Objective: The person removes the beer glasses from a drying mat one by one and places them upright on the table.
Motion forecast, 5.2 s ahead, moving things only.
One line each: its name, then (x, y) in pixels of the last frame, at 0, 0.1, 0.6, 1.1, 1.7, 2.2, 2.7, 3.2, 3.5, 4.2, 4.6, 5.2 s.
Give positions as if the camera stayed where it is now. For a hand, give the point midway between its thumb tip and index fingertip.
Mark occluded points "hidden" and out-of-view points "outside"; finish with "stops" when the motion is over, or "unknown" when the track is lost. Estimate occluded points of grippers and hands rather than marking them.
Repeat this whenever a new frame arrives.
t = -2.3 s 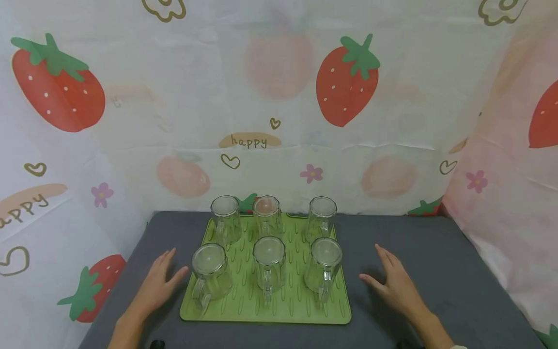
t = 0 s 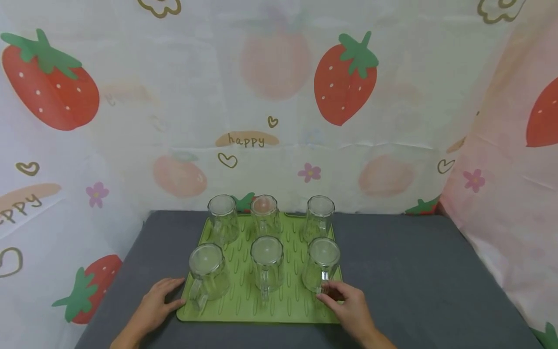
clear glass beer mug: (320, 265) (321, 265) (322, 264) (324, 263) (326, 262) (328, 261) (326, 261) (330, 255) (331, 252) (335, 246) stops
left hand: (190, 283) (190, 284) (190, 284) (190, 282) (190, 283) (190, 283) (190, 283) (190, 283) (190, 283) (190, 283) (190, 284) (180, 277)
right hand: (313, 283) (313, 283) (318, 281) (329, 276) (338, 272) (340, 272) (341, 270) (347, 259) (349, 256) (353, 251) stops

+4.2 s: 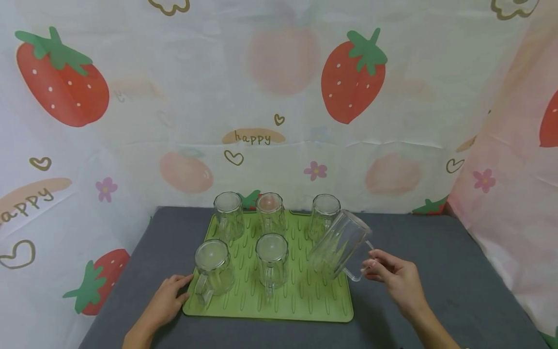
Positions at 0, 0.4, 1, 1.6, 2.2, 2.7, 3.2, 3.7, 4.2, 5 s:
clear glass beer mug: (340, 244) (340, 245) (339, 244) (337, 248) (337, 240) (334, 239) (334, 240) (335, 240) (330, 240) (322, 244)
left hand: (196, 278) (196, 279) (186, 272) (194, 281) (194, 282) (183, 263) (193, 227) (235, 210) (272, 207) (309, 220)
right hand: (358, 250) (357, 250) (358, 249) (352, 254) (354, 253) (354, 253) (353, 255) (353, 255) (348, 254) (340, 260)

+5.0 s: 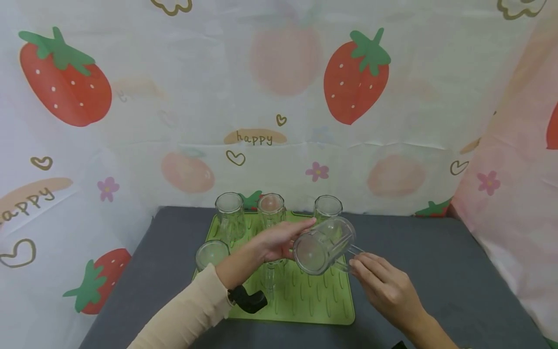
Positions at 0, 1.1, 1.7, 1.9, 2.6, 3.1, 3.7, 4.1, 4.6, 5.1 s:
clear glass beer mug: (324, 245) (320, 243) (320, 239) (322, 247) (324, 259) (324, 260) (324, 258) (328, 257) (349, 229) (368, 210)
left hand: (311, 221) (310, 224) (305, 224) (306, 230) (308, 242) (308, 242) (307, 242) (311, 243) (308, 245) (283, 246)
right hand: (343, 262) (340, 259) (357, 241) (356, 236) (348, 241) (348, 245) (349, 243) (353, 243) (373, 229) (386, 219)

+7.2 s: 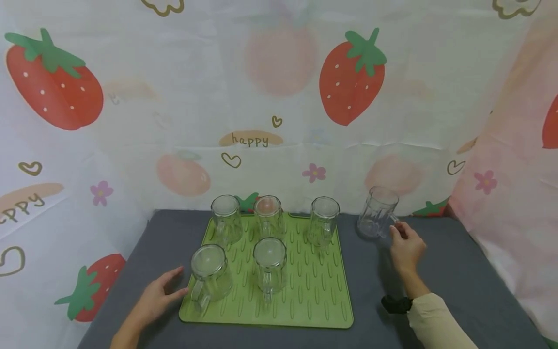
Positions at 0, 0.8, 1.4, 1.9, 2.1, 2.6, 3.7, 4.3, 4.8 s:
left hand: (191, 270) (193, 280) (195, 284) (196, 286) (196, 286) (197, 289) (196, 292) stops
right hand: (382, 221) (378, 224) (374, 227) (373, 228) (373, 228) (380, 230) (312, 256) (281, 273) (269, 279)

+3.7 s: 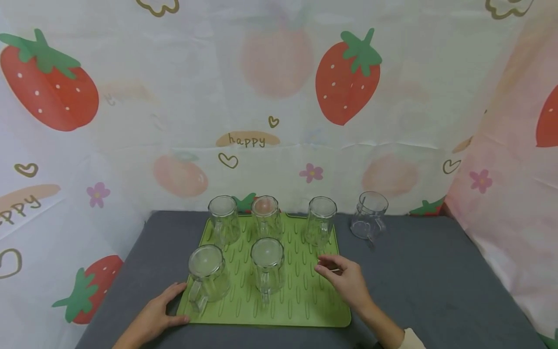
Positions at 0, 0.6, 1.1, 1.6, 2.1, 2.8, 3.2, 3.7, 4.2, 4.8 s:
clear glass beer mug: (268, 266) (268, 266) (268, 266) (268, 265) (271, 264) (276, 262) (279, 263) (285, 258) (290, 252) (295, 232)
right hand: (310, 256) (279, 273) (267, 279) (257, 286) (263, 282) (288, 268) (293, 266) (301, 260) (308, 253) (313, 240)

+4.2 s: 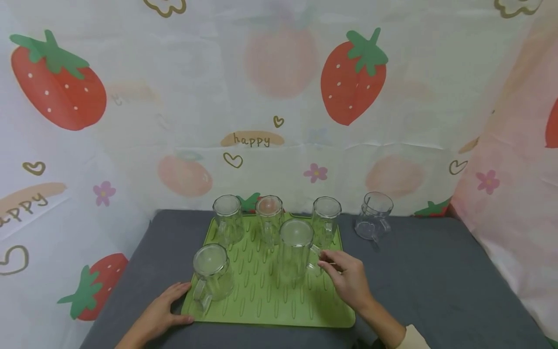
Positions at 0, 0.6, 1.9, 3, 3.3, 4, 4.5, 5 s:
clear glass beer mug: (294, 252) (299, 232) (306, 227) (309, 226) (308, 228) (305, 230) (303, 231) (300, 233)
left hand: (197, 293) (197, 293) (197, 292) (195, 288) (182, 258) (189, 208) (233, 195) (269, 201)
right hand: (312, 253) (318, 240) (325, 237) (328, 239) (328, 239) (325, 242) (324, 245) (320, 247)

